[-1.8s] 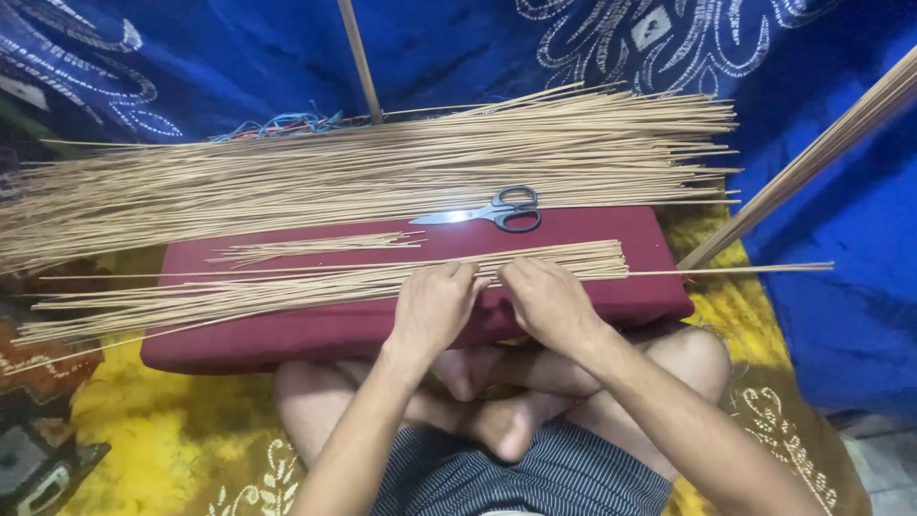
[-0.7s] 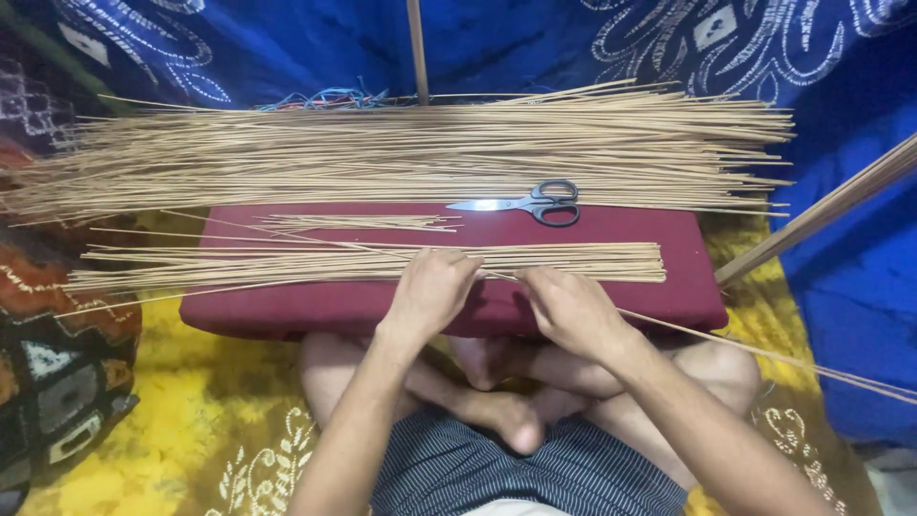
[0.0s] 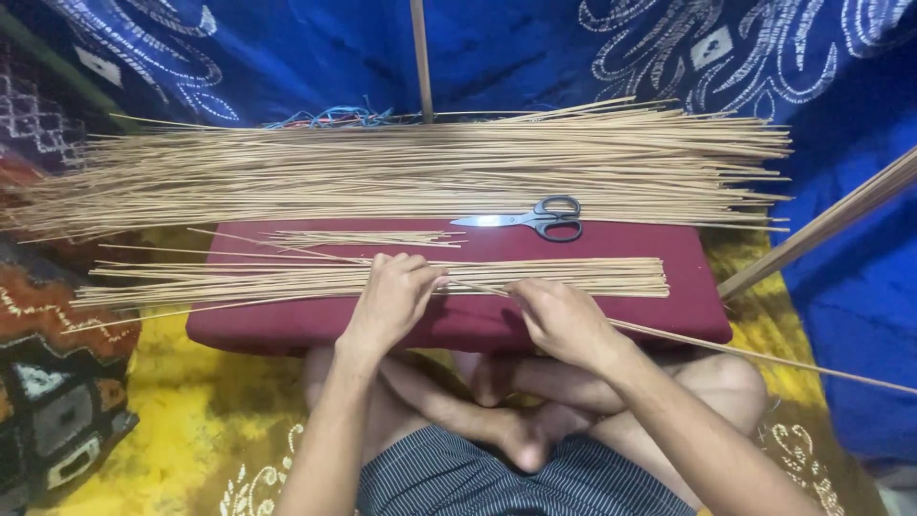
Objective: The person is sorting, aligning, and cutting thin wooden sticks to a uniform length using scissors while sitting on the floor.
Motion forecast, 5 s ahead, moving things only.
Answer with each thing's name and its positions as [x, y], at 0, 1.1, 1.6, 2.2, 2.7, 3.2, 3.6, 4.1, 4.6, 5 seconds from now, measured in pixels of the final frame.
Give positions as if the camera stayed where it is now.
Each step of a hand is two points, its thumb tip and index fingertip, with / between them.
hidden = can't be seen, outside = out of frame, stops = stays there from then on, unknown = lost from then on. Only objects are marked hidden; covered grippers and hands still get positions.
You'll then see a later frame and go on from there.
black-handled scissors: [527, 219] [527, 219] [527, 219] [522, 222] [534, 225] [460, 230] [432, 239] [434, 237] [434, 239] [452, 237]
pair of long thin wooden sticks: [504, 294] [476, 288] [479, 296] [481, 321] [483, 326] [473, 319] [469, 313] [473, 314] [482, 314] [493, 322]
left hand: [440, 279]/[445, 282] [403, 235]/[417, 212] [411, 239]/[417, 221] [398, 260]/[401, 245] [405, 261]/[410, 248] [408, 262]/[412, 250] [417, 261]/[422, 248] [425, 262]/[429, 246] [432, 256]/[437, 240] [441, 259]/[447, 243]
right hand: [528, 305]/[511, 297] [526, 313]/[513, 319] [521, 322]/[510, 327] [557, 233]/[555, 215] [565, 252]/[568, 234] [468, 267]/[502, 240] [455, 255]/[473, 230] [452, 249]/[472, 223] [454, 263]/[481, 229] [473, 258]/[494, 221]

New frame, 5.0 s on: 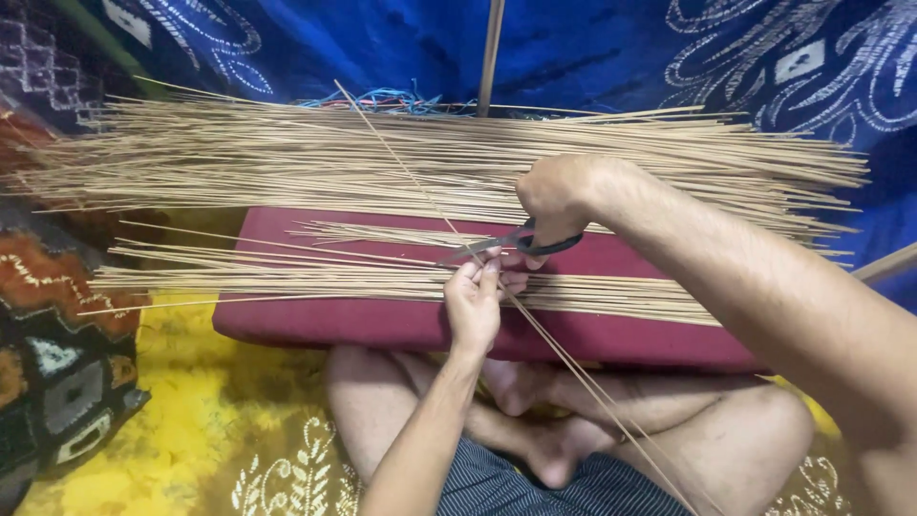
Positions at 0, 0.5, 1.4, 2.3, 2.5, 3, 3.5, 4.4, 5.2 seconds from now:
black-handled scissors: [509, 239] [565, 198] [581, 212] stops
pair of long thin wooden sticks: [545, 334] [589, 385] [639, 297] [572, 274] [570, 277] [541, 271] [486, 270] [475, 262] [464, 264]
left hand: [494, 262]/[500, 245] [484, 260]/[490, 245] [362, 222]/[361, 207] [493, 274]/[496, 268] [550, 288]/[548, 265] [520, 275]/[524, 269] [571, 287]/[582, 282] [569, 271]/[575, 271] [556, 278]/[573, 275]
right hand: [534, 266]/[560, 227] [580, 234]/[600, 207] [616, 291]/[609, 302] [653, 287]/[648, 288] [630, 291]/[629, 293] [686, 294]/[683, 291] [661, 301]/[663, 300] [734, 287]/[742, 275] [732, 292]/[733, 279]

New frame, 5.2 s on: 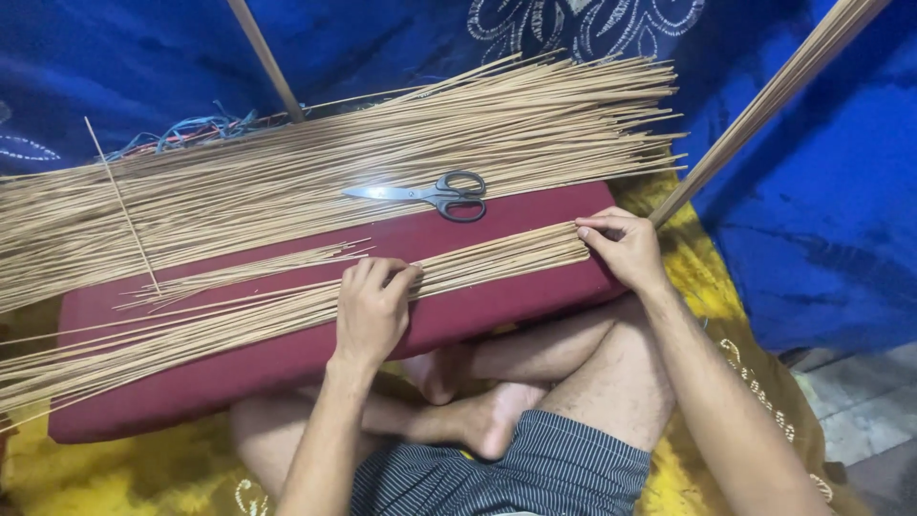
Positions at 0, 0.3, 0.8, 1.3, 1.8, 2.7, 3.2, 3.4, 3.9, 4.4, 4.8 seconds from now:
short thin stick offcut: [122, 205] [122, 205] [122, 205] [122, 205] [107, 186] [270, 256] [284, 281] [289, 284] [280, 280] stops
left hand: [407, 278]/[420, 271] [418, 279]/[418, 263] [419, 284]/[414, 266] [227, 272]/[226, 265] [136, 261]/[140, 262] [255, 293]/[250, 294] [262, 297]/[259, 300] stops
right hand: [581, 235]/[578, 223] [590, 234]/[579, 219] [593, 231]/[580, 212] [405, 237]/[395, 233] [272, 269]/[267, 266] [327, 262]/[320, 260] [322, 276]/[320, 261] [327, 284]/[320, 262] [323, 283]/[319, 262] stops

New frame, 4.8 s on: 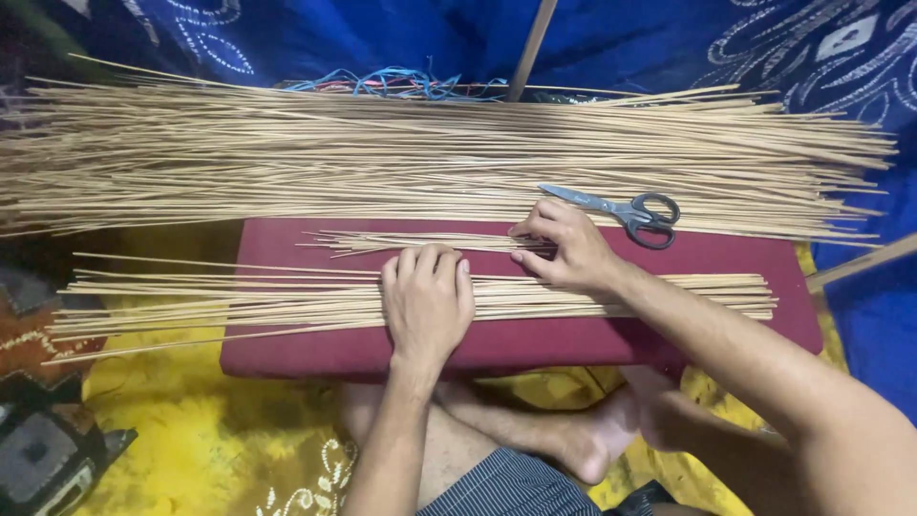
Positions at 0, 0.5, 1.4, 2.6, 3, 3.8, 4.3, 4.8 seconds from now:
black-handled scissors: [618, 209] [618, 209] [585, 233] [597, 234] stops
pair of long thin wooden sticks: hidden hidden hidden [548, 225] [573, 235] [500, 279] [520, 270] [509, 268]
left hand: [462, 264]/[460, 260] [465, 264]/[463, 262] [446, 259]/[444, 260] [526, 240]/[527, 216] [544, 249]/[544, 241] [596, 283]/[587, 242] [601, 267]/[616, 234] [590, 280]/[616, 259]
right hand: [513, 256]/[511, 236] [527, 250]/[524, 234] [597, 244]/[600, 230] [581, 228]/[587, 222] [618, 248]/[619, 236] [695, 275]/[694, 266] [751, 265]/[743, 259] [759, 288]/[757, 281]

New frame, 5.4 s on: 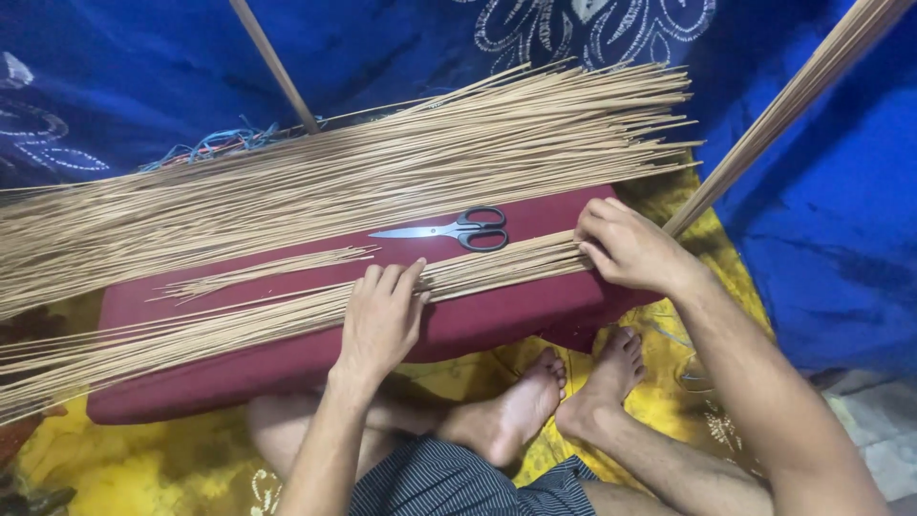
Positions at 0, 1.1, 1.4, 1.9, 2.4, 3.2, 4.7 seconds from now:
pair of long thin wooden sticks: [315, 294] [310, 297] [341, 295] [347, 277] [385, 270] [394, 283] [373, 282]
left hand: [422, 294]/[423, 261] [393, 268]/[400, 257] [441, 275]/[445, 256] [380, 270]/[378, 256] [345, 285]/[343, 272] [369, 283]/[360, 265] [306, 258]/[309, 221]
right hand: [583, 249]/[588, 246] [567, 216]/[587, 179] [485, 279]/[473, 252] [484, 268]/[484, 254] [488, 252]/[477, 250] [428, 294]/[421, 285] [428, 288]/[412, 303]

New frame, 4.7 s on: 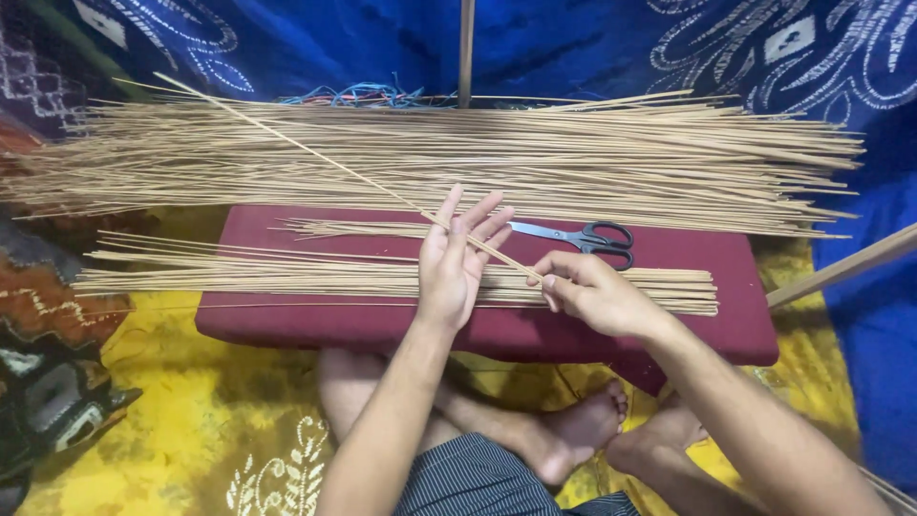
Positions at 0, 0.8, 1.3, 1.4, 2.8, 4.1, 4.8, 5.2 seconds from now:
black-handled scissors: [573, 238] [579, 231] [518, 228] [497, 235] [527, 211] [567, 217] stops
pair of long thin wooden sticks: [504, 258] [509, 289] [518, 290] [518, 290] [606, 362] [613, 291] [639, 264] [558, 270]
left hand: [457, 218]/[459, 184] [445, 245]/[458, 226] [463, 244]/[476, 236] [460, 254]/[475, 240] [474, 259]/[492, 242] [363, 231]/[277, 247] [466, 265]/[473, 259] [498, 272]/[513, 266]
right hand: [553, 279]/[532, 289] [613, 257]/[620, 245] [547, 268]/[570, 228] [524, 273]/[565, 238] [558, 228]/[566, 205] [535, 267]/[519, 260] [582, 267]/[578, 265] [594, 275]/[589, 277]

